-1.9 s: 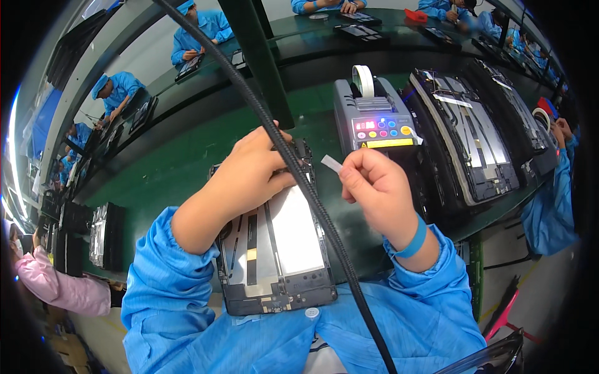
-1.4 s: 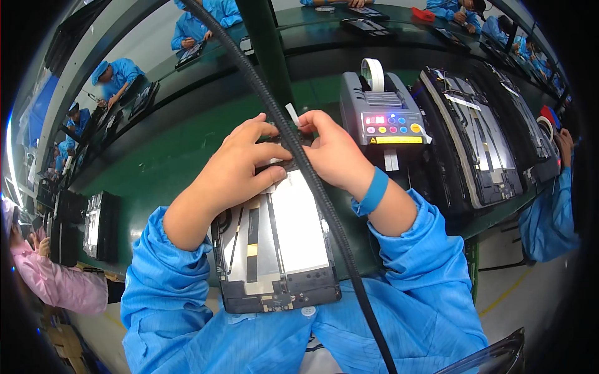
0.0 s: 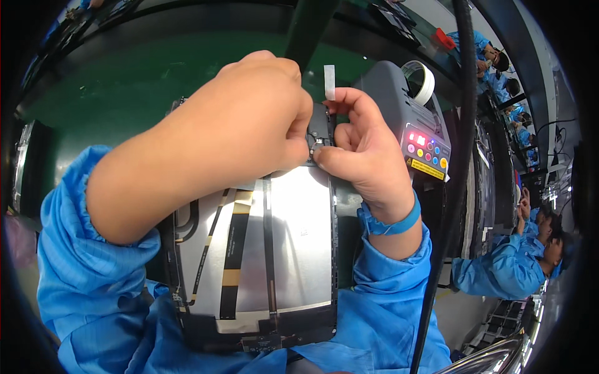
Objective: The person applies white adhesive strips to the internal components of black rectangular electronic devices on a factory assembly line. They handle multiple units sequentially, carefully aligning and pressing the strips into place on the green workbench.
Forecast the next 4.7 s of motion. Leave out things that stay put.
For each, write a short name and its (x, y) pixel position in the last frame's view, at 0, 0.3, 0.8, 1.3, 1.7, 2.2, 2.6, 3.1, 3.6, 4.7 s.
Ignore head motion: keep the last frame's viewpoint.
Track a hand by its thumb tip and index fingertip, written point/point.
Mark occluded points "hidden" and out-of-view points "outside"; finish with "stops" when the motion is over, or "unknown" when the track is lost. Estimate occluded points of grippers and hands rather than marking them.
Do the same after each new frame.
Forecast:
white adhesive strip: (329, 82) (328, 83) (330, 82) (334, 81) (330, 82) (328, 68) (321, 64) (317, 60) (311, 60) hidden
left hand: (282, 139)/(276, 133) (282, 145)/(270, 134) (286, 139)/(289, 125) (287, 134)/(289, 129) (286, 130)/(284, 131) (281, 152)/(296, 144) (276, 155)/(290, 144) (273, 153)/(286, 145) (269, 152)/(283, 147) (267, 152)/(282, 142)
right hand: (318, 153)/(325, 98) (316, 150)/(324, 99) (322, 154)/(325, 95) (323, 154)/(328, 97) (316, 152)/(329, 99) (324, 146)/(330, 88) (323, 146)/(329, 82) (321, 145)/(327, 79) (319, 152)/(323, 81) (317, 148)/(320, 78)

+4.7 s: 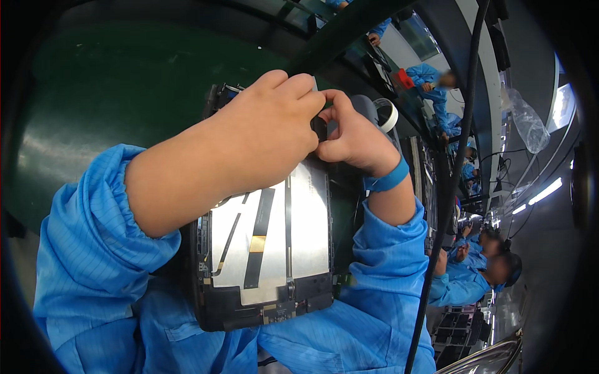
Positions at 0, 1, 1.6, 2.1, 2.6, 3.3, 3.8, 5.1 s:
black tablet assembly with silver plate: (265, 206) (265, 206) (265, 206) (265, 206) (265, 206) (265, 206) (96, 141) (115, 129)
white adhesive strip: hidden (331, 103) (329, 105) (317, 136) (303, 149) (313, 148) (153, 66) (160, 91)
left hand: (284, 146)/(296, 141) (289, 144)/(313, 143) (282, 144)/(304, 138) (281, 142)/(302, 134) (292, 143)/(294, 134) (223, 161)/(225, 116) (55, 133)/(76, 99) (271, 218)/(263, 204)
right hand: (315, 151)/(319, 100) (310, 136)/(319, 112) (312, 134)/(312, 115) (329, 141)/(326, 138) (311, 143)/(308, 142) (305, 234)/(324, 187) (367, 203)/(374, 184) (315, 210)/(329, 189)

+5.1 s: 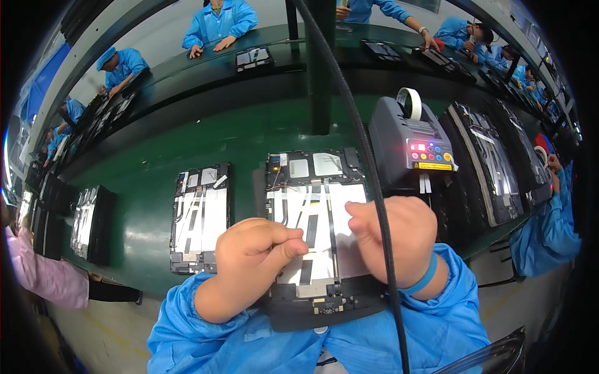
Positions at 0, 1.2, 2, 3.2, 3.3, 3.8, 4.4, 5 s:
white adhesive strip: hidden (266, 157) (268, 159) (240, 251) (254, 245) (276, 224) (330, 249) (276, 194)
white adhesive strip: hidden (250, 142) (257, 153) (225, 308) (239, 299) (262, 273) (340, 308) (313, 200)
left hand: (310, 249)/(303, 239) (273, 206)/(272, 191) (272, 203)/(280, 185) (270, 204)/(280, 185) (268, 205)/(278, 186) (264, 206)/(275, 187) (268, 207)/(278, 186) (270, 204)/(279, 184)
right hand: (341, 234)/(343, 214) (284, 163)/(263, 142) (288, 167)/(264, 144) (261, 277)/(236, 273) (275, 268)/(253, 259) (288, 246)/(276, 230) (363, 262)/(351, 256) (293, 193)/(302, 189)

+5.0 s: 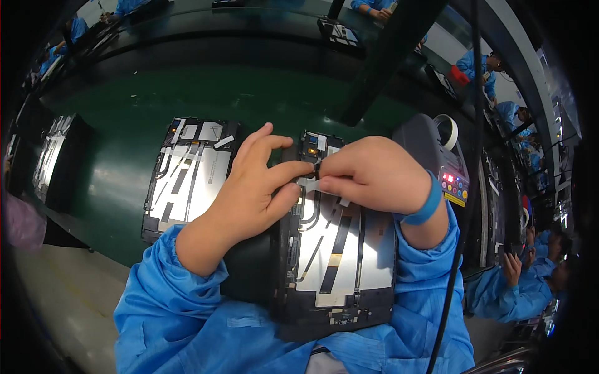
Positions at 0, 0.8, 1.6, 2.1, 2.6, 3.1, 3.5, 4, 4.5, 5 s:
white adhesive strip: (309, 184) (306, 190) (325, 158) (322, 155) (320, 153) (320, 153) (320, 153) hidden hidden hidden
white adhesive strip: (344, 201) hidden hidden hidden hidden hidden hidden hidden (380, 130) (399, 195)
left hand: (285, 189)/(303, 169) (294, 188)/(305, 168) (299, 190)/(309, 169) (296, 189)/(307, 168) (305, 212)/(308, 168) (359, 300)/(362, 284) (374, 273)/(380, 263) (367, 202)/(389, 181) (353, 199)/(369, 175) (356, 198)/(371, 170)
right hand: (326, 187)/(333, 184) (324, 183)/(327, 176) (328, 150)/(335, 154) (335, 151)/(332, 145) (340, 212)/(327, 180) (372, 292)/(375, 279) (402, 271)/(410, 255) (405, 196)/(410, 176) (375, 167)/(380, 142) (388, 219)/(385, 199)

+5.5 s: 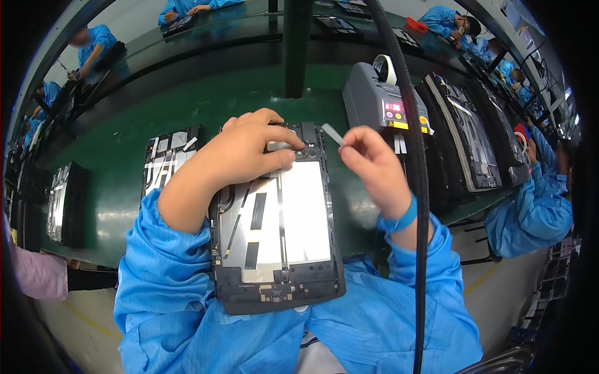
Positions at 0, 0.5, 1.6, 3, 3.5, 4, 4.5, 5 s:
black tablet assembly with silver plate: (276, 211) (276, 211) (276, 211) (161, 180) (164, 176) (163, 178) (165, 180) (165, 157)
white adhesive strip: hidden hidden hidden (140, 137) (148, 135) (149, 135) (151, 139) (152, 127)
white adhesive strip: (333, 135) (299, 149) (300, 150) (183, 135) (187, 133) (188, 134) (187, 136) (183, 120)
left hand: (287, 164)/(292, 145) (293, 152)/(292, 144) (277, 161)/(294, 152) (134, 183)/(134, 153) (142, 180)/(140, 150) (143, 181)/(138, 149) (173, 250)/(174, 204) (167, 229)/(168, 182)
right hand: (336, 155)/(337, 147) (307, 145)/(313, 150) (310, 142)/(326, 149) (306, 256)/(298, 223) (302, 256)/(298, 231) (303, 255)/(297, 231) (339, 228)/(341, 212) (402, 153)/(401, 155)

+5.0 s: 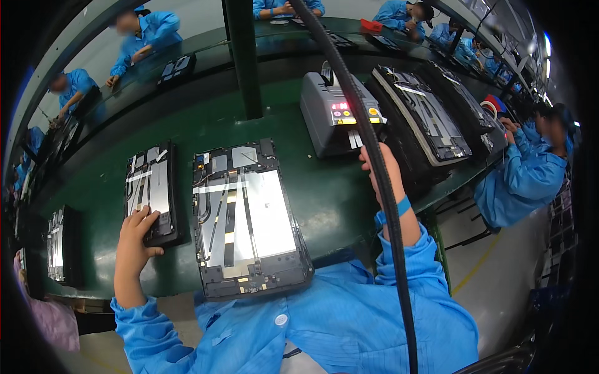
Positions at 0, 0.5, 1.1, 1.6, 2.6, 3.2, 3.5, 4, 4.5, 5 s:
black tablet assembly with silver plate: (150, 192) (150, 177) (148, 183) stops
white adhesive strip: (134, 165) (134, 153) stops
white adhesive strip: (161, 155) (163, 142) stops
white adhesive strip: (353, 140) (344, 150) (239, 220) (192, 147) (198, 148) (198, 174) (207, 177) (221, 169) (224, 163) (213, 163)
white adhesive strip: (358, 139) (349, 147) (245, 187) (200, 141) (197, 137) (197, 140) (198, 142) (215, 147) (218, 148) (205, 136)
left hand: (160, 257)/(155, 213) (169, 232)/(158, 195) (233, 230)/(229, 227) (207, 198)/(197, 183) (205, 202)/(200, 178) (209, 198)/(206, 179) stops
right hand: (361, 147)/(362, 150) (344, 158)/(341, 166) (252, 221)/(252, 209) (218, 181)/(208, 155) (214, 168)/(211, 147) (209, 171)/(203, 170) (210, 168)/(209, 156) (218, 155)/(227, 160) (223, 159)/(233, 160) (220, 159)/(212, 150)

